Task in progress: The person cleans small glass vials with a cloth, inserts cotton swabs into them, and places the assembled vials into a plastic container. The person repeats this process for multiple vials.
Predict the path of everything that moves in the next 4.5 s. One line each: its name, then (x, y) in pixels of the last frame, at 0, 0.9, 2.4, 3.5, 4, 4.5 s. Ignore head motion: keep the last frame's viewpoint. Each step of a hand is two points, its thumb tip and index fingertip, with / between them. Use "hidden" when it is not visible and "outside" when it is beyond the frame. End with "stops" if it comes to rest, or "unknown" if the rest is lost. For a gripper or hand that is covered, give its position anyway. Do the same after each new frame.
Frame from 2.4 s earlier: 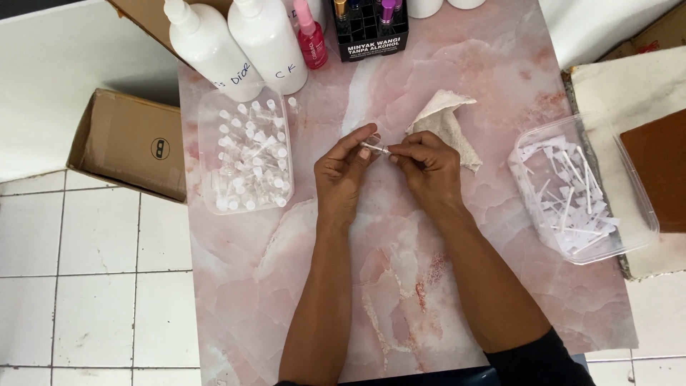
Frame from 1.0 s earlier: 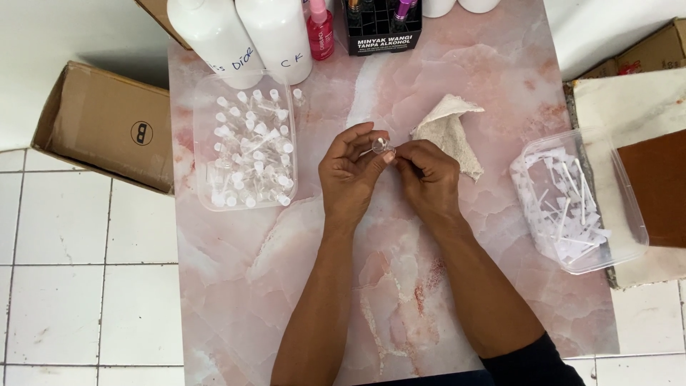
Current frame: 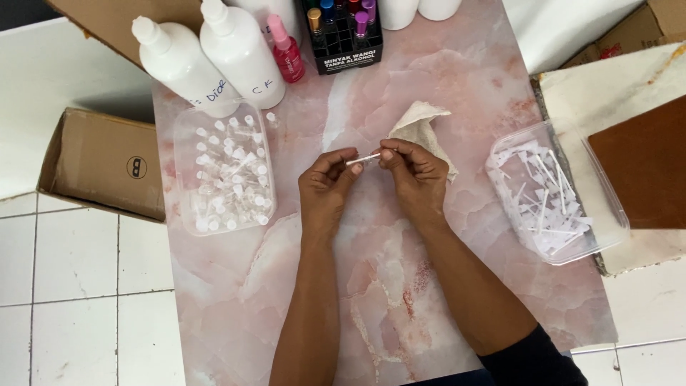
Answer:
small clear glass vial: (359, 164) (364, 167) (331, 154) (325, 155) (336, 162) (338, 161)
white cotton swab: (371, 158) (381, 157) (354, 162) stops
left hand: (362, 165)/(354, 151) (359, 165)/(364, 159) (329, 157)/(326, 138) (323, 157)/(320, 135) (338, 160)/(334, 146) (335, 159)/(332, 145)
right hand: (383, 151)/(381, 142) (383, 146)/(385, 146) (372, 155)/(363, 159) (365, 165)/(359, 164) (360, 168)/(356, 168) (360, 167)/(354, 166)

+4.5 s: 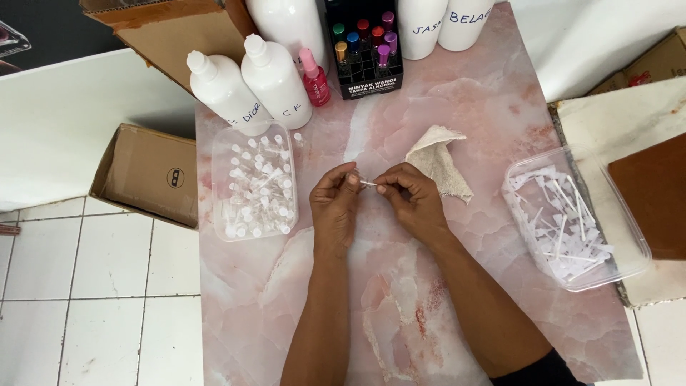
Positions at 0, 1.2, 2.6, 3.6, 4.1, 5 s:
left hand: (355, 177)/(352, 164) (357, 178)/(353, 159) (376, 186)/(367, 170) (377, 188)/(372, 175) (327, 168)/(359, 158) (343, 170)/(354, 157)
right hand: (378, 185)/(372, 185) (383, 184)/(378, 184) (394, 173)/(389, 175) (392, 175)/(386, 177) stops

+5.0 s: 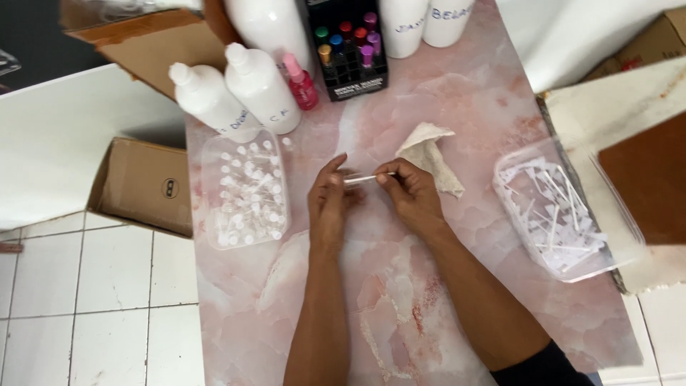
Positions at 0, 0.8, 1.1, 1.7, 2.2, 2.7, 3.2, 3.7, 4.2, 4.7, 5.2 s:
small clear glass vial: (349, 179) (363, 182) (360, 186) (342, 177) (359, 182) (356, 183) (349, 176) (350, 180) (362, 183) (371, 183) (374, 185)
white cotton swab: (367, 178) (376, 177) (371, 184) (352, 182) (372, 179) (371, 179) (357, 181) (360, 183) (376, 178) (379, 179) (382, 178)
left hand: (332, 171)/(344, 157) (359, 177)/(362, 173) (351, 172)/(365, 179) (352, 182)/(337, 166) (359, 175)/(352, 174) (365, 185)/(351, 177) (343, 176)/(339, 168) (358, 181)/(347, 168) (377, 187)/(365, 174) (378, 189)/(374, 174) (375, 191)/(379, 178)
right hand: (379, 174)/(374, 175) (382, 171)/(375, 164) (376, 175)/(367, 172) (361, 192)/(360, 187) (375, 175)/(372, 170) (376, 175)/(371, 174) (387, 167)/(373, 163) (367, 183)/(364, 183) (381, 170)/(382, 163) stops

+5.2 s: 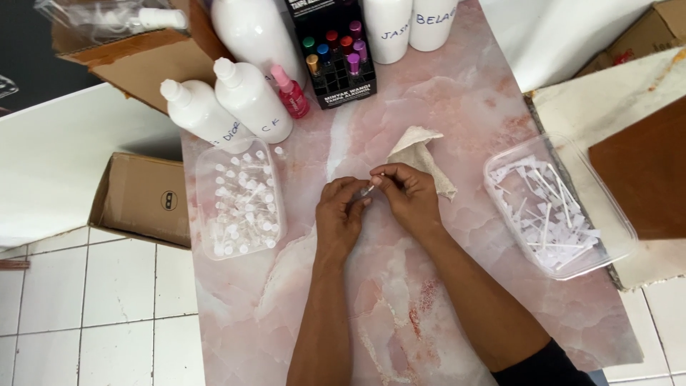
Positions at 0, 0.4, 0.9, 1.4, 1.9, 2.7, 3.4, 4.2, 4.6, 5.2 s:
small clear glass vial: (366, 191) (363, 192) (355, 193) (363, 192) (365, 190) (353, 191) stops
white cotton swab: (374, 183) (377, 180) (368, 190) (371, 185) (376, 182) (389, 221) stops
off-white cloth: (419, 153) (419, 153) (419, 153) (419, 153) (419, 153) (401, 157) (356, 179) (363, 181) (364, 176) (380, 177)
left hand: (368, 197)/(370, 184) (371, 196)/(367, 183) (351, 188)/(361, 181) (369, 196)/(366, 186) (368, 198)/(365, 187) (361, 194)/(353, 183) (362, 191)/(357, 179) (358, 190)/(354, 177) (357, 193)/(356, 177) (365, 187)/(353, 177)
right hand: (372, 177)/(370, 173) (384, 165)/(386, 161) (356, 189)/(364, 189) (362, 187)/(366, 188) (371, 181)/(372, 183) (403, 162)/(405, 150) (356, 189)/(353, 175) (371, 192)/(360, 191) (372, 189)/(363, 189) (401, 167)/(387, 158)

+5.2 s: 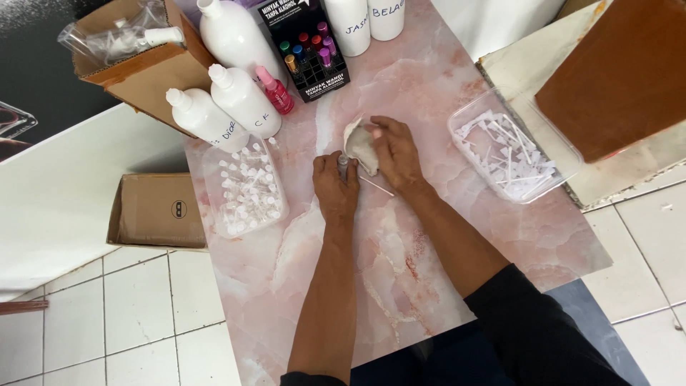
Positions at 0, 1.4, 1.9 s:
off-white cloth: (361, 146) (376, 147) (376, 147)
left hand: (352, 161)/(340, 154) (359, 203)/(345, 189) (370, 217)/(355, 200)
right hand: (377, 133)/(365, 129) (400, 179)/(395, 165) (406, 199)/(400, 181)

